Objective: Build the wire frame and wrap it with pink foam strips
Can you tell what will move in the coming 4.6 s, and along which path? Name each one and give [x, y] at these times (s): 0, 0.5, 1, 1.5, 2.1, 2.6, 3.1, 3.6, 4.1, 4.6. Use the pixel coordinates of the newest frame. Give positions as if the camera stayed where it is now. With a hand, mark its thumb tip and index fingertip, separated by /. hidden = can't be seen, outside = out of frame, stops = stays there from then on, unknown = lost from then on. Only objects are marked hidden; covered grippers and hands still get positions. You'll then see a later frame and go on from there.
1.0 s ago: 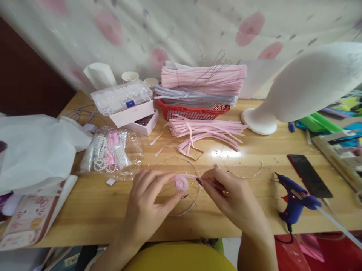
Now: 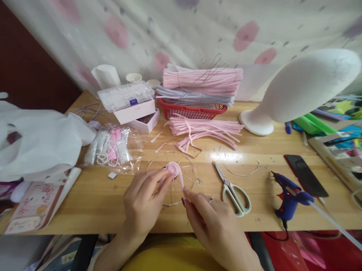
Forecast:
round wire frame with pink coiled center: [173, 181] [172, 176] [172, 176] [172, 176] [169, 178] [182, 164] [184, 173] [182, 171] [183, 172] [171, 164]
single pink foam strip: [182, 181] [187, 164] [182, 150] [193, 180] [220, 164] [261, 166] [202, 160] [190, 164] [188, 171] [181, 165]
left hand: [170, 176]/[171, 173] [159, 172]/[164, 171] [152, 159]/[157, 157] [164, 174]/[165, 178] [171, 146]/[168, 151] [175, 160]/[170, 153] [176, 160]/[184, 158] [171, 154]/[181, 170] [174, 153]/[171, 176] [154, 140]/[150, 159]
right hand: [188, 203]/[180, 194] [205, 181]/[199, 176] [208, 164]/[204, 167] [212, 189]/[204, 183] [225, 166]/[217, 168] [265, 160]/[254, 168] [208, 162]/[203, 169] [199, 174]/[194, 180] [196, 177]/[194, 184] [200, 175]/[197, 181]

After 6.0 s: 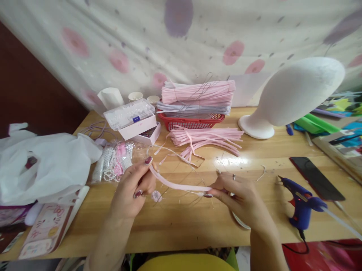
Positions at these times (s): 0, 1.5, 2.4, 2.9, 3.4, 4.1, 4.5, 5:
round wire frame with pink coiled center: [176, 181] [172, 180] [174, 191] [176, 194] [175, 183] [175, 186] [177, 183] [178, 175]
single pink foam strip: [186, 187] [173, 190] [180, 199] [181, 201] [182, 187] [182, 183] stops
left hand: [154, 157]/[154, 174] [154, 158]/[157, 171] [161, 163]/[165, 178] [163, 163]/[166, 178] [160, 160]/[166, 176] [156, 163]/[162, 179] [157, 164]/[164, 180] [164, 156]/[159, 180]
right hand: [207, 190]/[209, 195] [197, 185]/[193, 175] [192, 184]/[182, 184] [197, 186]/[182, 188] [191, 192]/[188, 194] [202, 191]/[194, 185] [199, 188]/[194, 186] [198, 188]/[194, 193]

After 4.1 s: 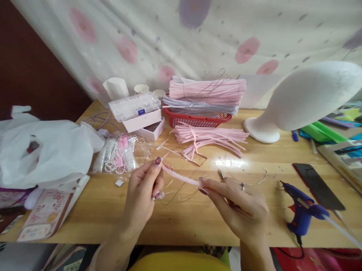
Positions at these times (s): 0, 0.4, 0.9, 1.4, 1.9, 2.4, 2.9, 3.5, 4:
round wire frame with pink coiled center: [180, 182] [182, 179] [182, 172] [179, 170] [182, 174] [179, 171] [184, 169] [185, 172] [182, 169]
single pink foam strip: [187, 180] [188, 183] [188, 180] [181, 179] [178, 189] [176, 195] [181, 187] [186, 187] [181, 186]
left hand: [162, 158]/[166, 175] [163, 159]/[169, 176] [170, 151]/[163, 175] [163, 148]/[159, 171] [165, 149]/[163, 170] [160, 147]/[155, 170] [160, 146]/[155, 167] [161, 149]/[156, 169] [161, 148]/[154, 171]
right hand: [206, 189]/[200, 183] [203, 187]/[198, 184] [202, 186]/[198, 190] [199, 188]/[196, 186] [194, 203]/[187, 201] [190, 207]/[189, 207] [200, 194]/[202, 194] [203, 196]/[209, 199] [198, 193]/[198, 187]

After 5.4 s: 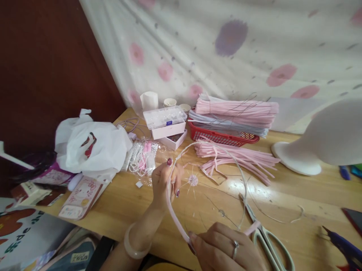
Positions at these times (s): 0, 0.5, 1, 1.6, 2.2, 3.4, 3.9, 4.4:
single pink foam strip: [180, 227] [187, 230] [190, 225] [185, 219] [184, 208] [181, 210] [181, 212] [181, 214]
left hand: [171, 157]/[170, 187] [180, 161]/[176, 186] [182, 161]/[180, 183] [178, 161]/[182, 174] [174, 171]/[177, 173] [176, 165]/[176, 166] [179, 165]/[178, 167] [181, 165]/[179, 166]

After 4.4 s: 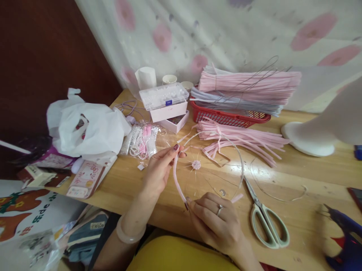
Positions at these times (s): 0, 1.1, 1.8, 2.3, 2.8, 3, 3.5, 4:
round wire frame with pink coiled center: [208, 170] [208, 167] [207, 168] [208, 164] [209, 165] [208, 167] [205, 161] [204, 165]
single pink foam strip: [182, 195] [179, 196] [180, 195] [182, 193] [181, 194] [181, 194] [183, 187] [180, 188]
left hand: [181, 147]/[180, 149] [177, 154]/[178, 151] [181, 154]/[175, 162] [185, 152]/[180, 161] [184, 154]/[181, 161] [183, 156]/[177, 162] [183, 147]/[176, 151] [189, 147]/[191, 143]
right hand: [191, 206]/[187, 211] [192, 209]/[186, 212] [192, 207]/[186, 210] [194, 203]/[186, 206] [193, 203]/[185, 208] [193, 204]/[186, 209] [196, 203]/[188, 200] [185, 193]/[183, 193]

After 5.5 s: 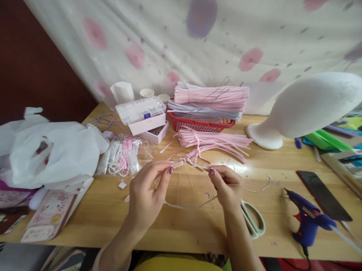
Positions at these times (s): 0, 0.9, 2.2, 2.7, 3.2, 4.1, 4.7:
round wire frame with pink coiled center: [190, 184] [221, 195] [196, 209] [195, 189] [199, 191] stops
single pink foam strip: [176, 164] [221, 188] [180, 183] [179, 172] [185, 167] [199, 170] [199, 171]
blue hot glue gun: [308, 217] [308, 217] [308, 217] [303, 207] [287, 200] [268, 191] [273, 191]
left hand: [167, 172]/[174, 170] [214, 187]/[220, 187] [180, 181]/[184, 183] [177, 172]/[179, 174] [181, 169]/[180, 171] [191, 171]/[192, 175] [191, 173]/[192, 176]
right hand: [209, 169]/[206, 173] [224, 186]/[221, 188] [266, 206]/[263, 205] [284, 201]/[295, 217] [282, 203]/[262, 202] [259, 193]/[255, 199] [266, 193]/[251, 193]

